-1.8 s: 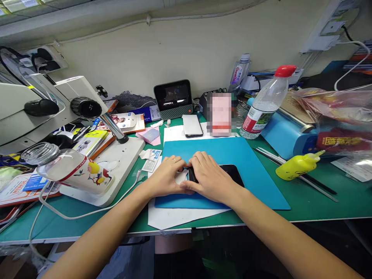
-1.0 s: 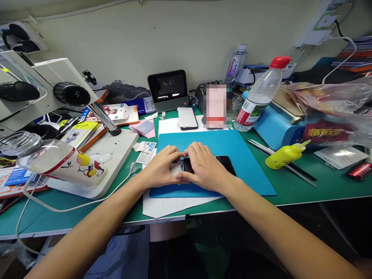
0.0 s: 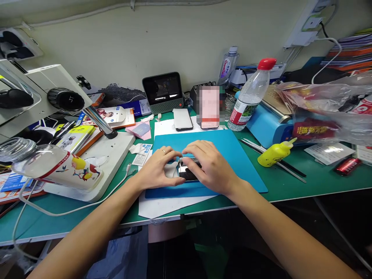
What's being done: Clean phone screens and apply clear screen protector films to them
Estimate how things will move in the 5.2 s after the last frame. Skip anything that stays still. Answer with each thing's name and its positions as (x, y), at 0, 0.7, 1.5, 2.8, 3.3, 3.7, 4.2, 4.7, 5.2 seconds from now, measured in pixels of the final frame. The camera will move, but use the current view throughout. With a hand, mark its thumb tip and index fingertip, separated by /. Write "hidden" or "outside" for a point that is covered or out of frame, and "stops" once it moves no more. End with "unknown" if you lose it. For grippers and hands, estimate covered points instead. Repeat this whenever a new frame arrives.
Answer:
clear glass screen protector: (189, 167) (207, 164) (200, 143) (200, 147) (202, 145) (202, 147) (206, 149) stops
small white cleaning wipe: (170, 170) (170, 170) (170, 170) (170, 170) (175, 160) (183, 168) (219, 162) (187, 163) (216, 167)
left hand: (184, 178)/(184, 158) (187, 173)/(184, 158) (182, 136)/(185, 143) (174, 169)/(176, 161) (176, 156)/(176, 158) (207, 205)/(197, 173) (267, 205)/(237, 169) (220, 194)/(200, 167) (260, 207)/(233, 172)
right hand: (183, 158)/(181, 157) (222, 175)/(216, 148) (215, 132)/(215, 144) (219, 137)/(219, 131) (220, 137)/(215, 134) (218, 139)/(213, 135) (236, 131)/(218, 142) (245, 130)/(220, 130) (248, 129)/(220, 131)

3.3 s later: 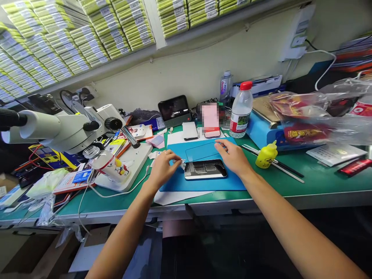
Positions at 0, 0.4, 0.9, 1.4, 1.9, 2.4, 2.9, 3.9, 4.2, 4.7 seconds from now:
small white cleaning wipe: (183, 165) (189, 171) (219, 166) (192, 167) (216, 170) (187, 170) (214, 170) (215, 164) (194, 172) (216, 162)
left hand: (181, 160)/(182, 162) (204, 197)/(198, 174) (252, 197)/(232, 170) (215, 189)/(202, 169) (246, 199)/(228, 172) (210, 188)/(196, 169) (251, 197)/(224, 171) (251, 185)/(226, 164) (219, 196)/(208, 174) (247, 179)/(227, 162)
right hand: (216, 145)/(213, 142) (214, 146)/(212, 144) (224, 139)/(215, 148) (230, 137)/(216, 139) (232, 137)/(217, 140) (231, 137)/(223, 152) (222, 140)/(225, 155) (222, 147)/(219, 156) (223, 145)/(219, 156) (228, 144)/(221, 148)

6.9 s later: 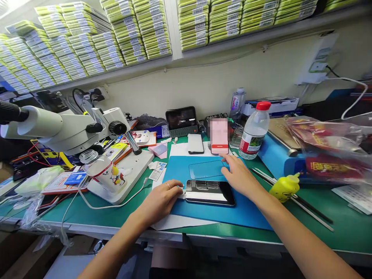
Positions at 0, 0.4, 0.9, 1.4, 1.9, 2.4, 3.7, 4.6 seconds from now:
clear glass screen protector: (207, 169) (207, 168) (210, 170) (207, 171) (205, 172) (202, 166) (208, 176) (205, 181)
small white cleaning wipe: (182, 193) (175, 183) (175, 189) stops
left hand: (178, 191)/(184, 194) (184, 169)/(184, 172) (198, 174)/(196, 162) (191, 169)/(194, 161) (194, 173)/(193, 156) (193, 175)/(192, 153) (191, 162)/(197, 170) (188, 157)/(196, 172)
right hand: (223, 166)/(217, 156) (226, 168)/(221, 155) (225, 166)/(220, 158) (219, 176)/(217, 158) (215, 174)/(213, 153) (212, 173)/(212, 150) (220, 186)/(224, 158) (217, 191)/(217, 164)

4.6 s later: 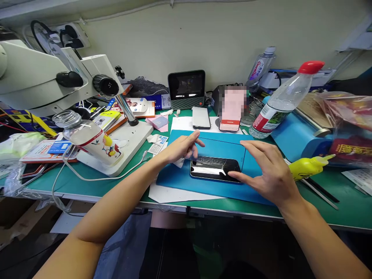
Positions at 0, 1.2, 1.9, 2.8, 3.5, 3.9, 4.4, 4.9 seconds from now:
clear glass screen protector: (219, 159) (218, 168) stops
left hand: (202, 130)/(206, 148) (196, 176)/(204, 153) (196, 176)/(204, 155) (193, 174)/(204, 156) (194, 172)/(205, 156) (193, 173)/(203, 157) (192, 175)/(203, 159) (193, 174)/(203, 160)
right hand: (231, 169)/(239, 140) (237, 179)/(235, 155) (236, 183)/(233, 158) stops

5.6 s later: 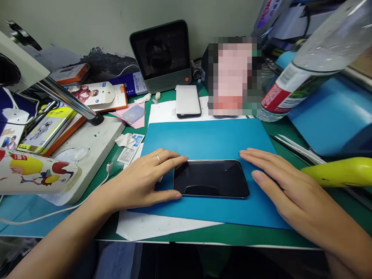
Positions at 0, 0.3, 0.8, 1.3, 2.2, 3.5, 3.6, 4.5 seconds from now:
small white cleaning wipe: (160, 179) (160, 179) (159, 177) (159, 174) (189, 170) (192, 179) (191, 169) (195, 164)
left hand: (179, 192)/(190, 160) (181, 196)/(193, 164) (183, 200)/(196, 168) (156, 184)/(160, 173) (187, 176)/(186, 178) (182, 179)/(177, 185) (182, 173)/(178, 178) (188, 167)/(182, 171)
right hand: (255, 174)/(239, 154) (252, 175)/(237, 159) (253, 182)/(239, 159) (269, 177)/(242, 156) (271, 174)/(242, 162) (268, 171)/(242, 157) (267, 171)/(242, 157) (268, 169)/(253, 141)

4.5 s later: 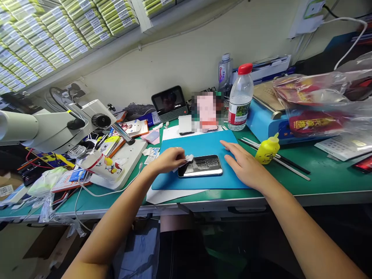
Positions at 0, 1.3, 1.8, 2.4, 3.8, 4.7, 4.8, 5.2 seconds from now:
small white cleaning wipe: (189, 158) (186, 157) (201, 169) (213, 170) (200, 160) (203, 158) (206, 157) (185, 160)
left hand: (185, 160)/(181, 162) (184, 160)/(179, 162) (198, 173)/(193, 175) (215, 171)/(209, 173) (200, 159)/(196, 161) (204, 156)/(200, 157) (208, 155)/(204, 156) (188, 158)/(183, 159)

